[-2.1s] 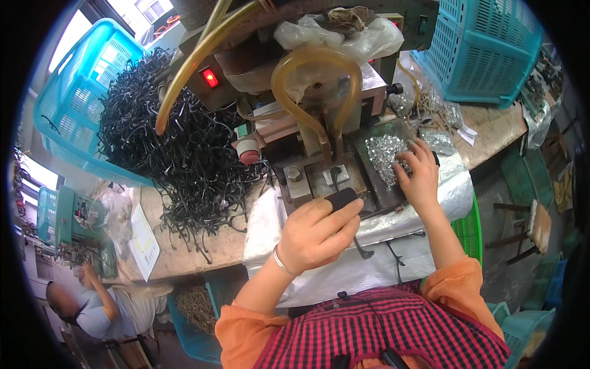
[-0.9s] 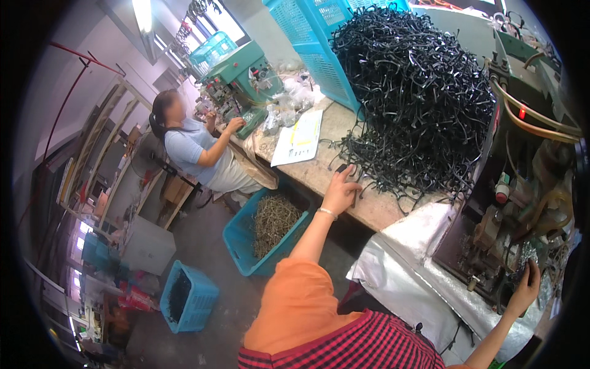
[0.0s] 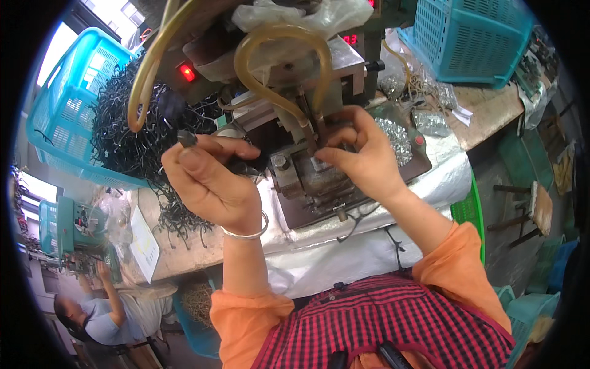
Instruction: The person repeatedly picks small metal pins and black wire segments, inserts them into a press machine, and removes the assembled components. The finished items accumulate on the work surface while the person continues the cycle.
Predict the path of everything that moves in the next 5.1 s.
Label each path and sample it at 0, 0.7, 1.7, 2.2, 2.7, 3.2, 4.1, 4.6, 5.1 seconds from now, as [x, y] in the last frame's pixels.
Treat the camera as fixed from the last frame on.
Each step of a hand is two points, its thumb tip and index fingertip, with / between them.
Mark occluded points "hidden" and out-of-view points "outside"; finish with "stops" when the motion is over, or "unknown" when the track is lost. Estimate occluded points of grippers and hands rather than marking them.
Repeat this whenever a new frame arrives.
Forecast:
black curved wire segment: [205, 148] [339, 198] [338, 202] [338, 202] hidden hidden hidden hidden hidden
black curved wire segment: hidden hidden hidden [202, 169] [217, 157] [340, 199] [364, 234] stops
left hand: [184, 151]/[204, 139] [342, 202]/[359, 190] [234, 157]/[233, 150] [211, 166]/[206, 161] [236, 155]/[215, 147] [338, 209]/[349, 199] [203, 189]/[203, 187] [225, 184]/[222, 181] [209, 166]/[209, 172]
right hand: [322, 154]/[330, 115] [390, 139]/[394, 134] [377, 143]/[376, 135] [368, 152]/[366, 137] [325, 156]/[333, 119] [390, 144]/[394, 135] [391, 132]/[389, 125] [403, 154]/[404, 146] [322, 150]/[328, 117]

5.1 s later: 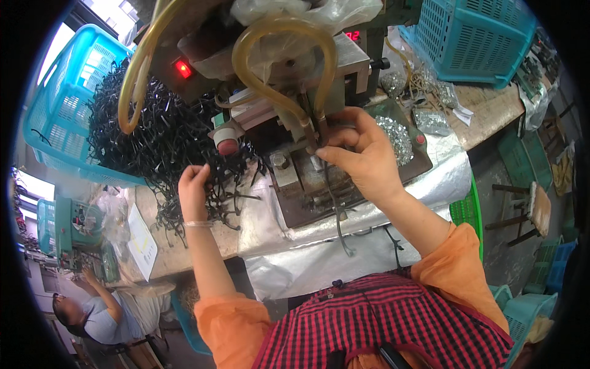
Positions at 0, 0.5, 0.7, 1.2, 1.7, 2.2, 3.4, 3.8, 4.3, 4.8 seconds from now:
black curved wire segment: hidden [250, 208] [211, 204] [216, 159] [238, 205] [336, 201] [341, 203] [341, 203] [341, 203] hidden
black curved wire segment: hidden hidden hidden hidden hidden hidden [210, 205] [224, 193] [265, 220] [349, 191]
left hand: [206, 167]/[206, 173] [228, 190]/[240, 187] [190, 204]/[193, 186] [234, 154]/[208, 153] [277, 190]/[251, 188] [344, 206]/[348, 202] [197, 201]/[196, 200] [223, 192]/[223, 187] [281, 211]/[276, 207] [347, 214]/[354, 201]
right hand: [322, 151]/[328, 117] [325, 150]/[328, 131] [335, 145]/[330, 138] [328, 150]/[328, 119] [333, 159]/[325, 124] [395, 130]/[399, 125] [422, 165]/[422, 156] [332, 149]/[336, 121] [359, 166]/[358, 133] [405, 131]/[406, 125]

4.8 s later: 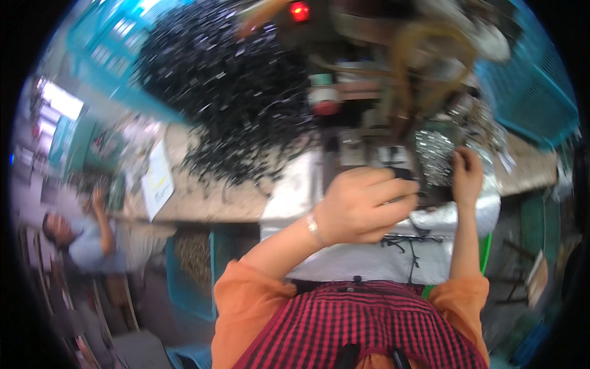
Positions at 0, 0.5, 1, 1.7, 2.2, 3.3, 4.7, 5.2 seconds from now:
black curved wire segment: [402, 192] [407, 204] [407, 204] hidden hidden hidden hidden hidden
black curved wire segment: hidden hidden [252, 168] [272, 119] [389, 201] [431, 175] hidden hidden
black curved wire segment: hidden hidden hidden hidden hidden hidden [286, 159] [312, 141]
left hand: [397, 212]/[409, 202] [272, 178]/[272, 175] [252, 167]/[250, 161] [307, 132]/[290, 123] [392, 209]/[407, 202] [278, 303]/[282, 297] [255, 141]/[253, 136] [345, 148]/[328, 136]
right hand: [455, 155]/[458, 150] [456, 161]/[457, 154] [462, 179]/[463, 172] [392, 149]/[404, 118] [441, 166]/[445, 157] [452, 145]/[450, 137] [394, 143]/[402, 122] [396, 168]/[413, 129]

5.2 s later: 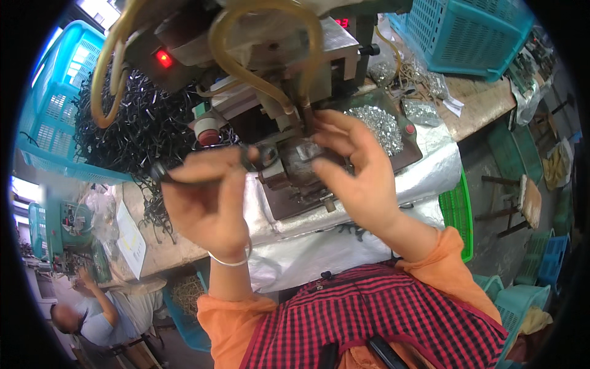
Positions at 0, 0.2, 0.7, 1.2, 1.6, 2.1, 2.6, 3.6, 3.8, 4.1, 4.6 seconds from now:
black curved wire segment: [210, 175] [320, 199] [330, 189] [339, 180] [339, 180] hidden hidden hidden hidden hidden hidden
left hand: [247, 168]/[223, 164] [323, 203]/[322, 201] [354, 190]/[344, 189] [241, 203]/[233, 196] [202, 194]/[199, 191] [277, 337]/[275, 315] [294, 345]/[294, 323] [288, 328]/[290, 307] [289, 329]/[292, 307] [248, 299]/[246, 281] [241, 169]/[241, 168]
right hand: [317, 162]/[324, 116] [374, 139]/[374, 125] [398, 109]/[397, 103] [399, 117]/[397, 106] [394, 123]/[393, 114] [404, 115]/[401, 105] [409, 121]/[407, 109] [400, 125]/[396, 115] [397, 122]/[392, 113] [400, 125]/[397, 116] [403, 149]/[402, 142]

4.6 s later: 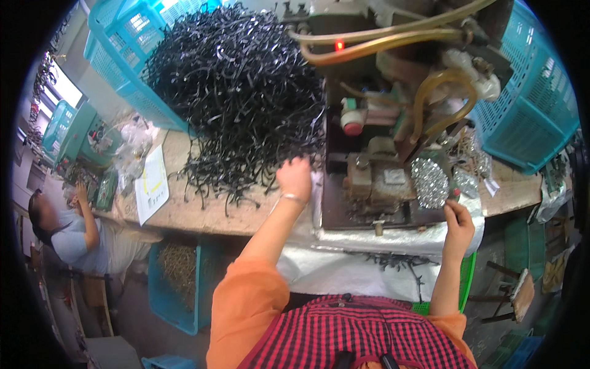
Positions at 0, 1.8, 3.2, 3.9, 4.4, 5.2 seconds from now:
black curved wire segment: hidden [410, 210] [388, 215] hidden hidden hidden
black curved wire segment: hidden hidden [265, 162] [336, 125] [401, 212] [405, 216]
left hand: [301, 170]/[301, 169] [404, 225]/[407, 220] [255, 150]/[259, 155] [355, 134]/[331, 125] [412, 233]/[398, 222] [208, 178]/[204, 172]
right hand: [446, 208]/[447, 202] [444, 184]/[447, 183] [431, 191]/[431, 184] [400, 176]/[407, 145] [433, 187]/[438, 184] [442, 184]/[443, 178]

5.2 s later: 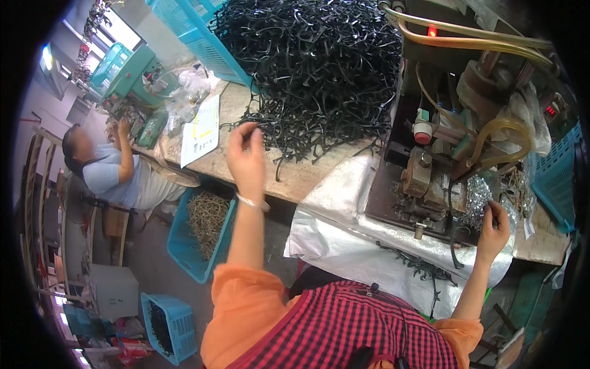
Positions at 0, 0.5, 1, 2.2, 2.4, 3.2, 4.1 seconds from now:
black curved wire segment: hidden hidden [285, 129] [359, 110] [360, 109] [419, 213] [427, 228]
left hand: [265, 134]/[262, 127] [269, 132]/[262, 141] [303, 127]/[303, 124] [426, 123]/[408, 116] [426, 139]/[415, 123] [439, 228]/[453, 227] [272, 115]/[268, 120]
right hand: [488, 208]/[490, 202] [491, 227]/[494, 221] [454, 180]/[467, 162] [451, 179]/[465, 162] [455, 184]/[472, 159] [464, 198]/[467, 190] [485, 222]/[488, 216]

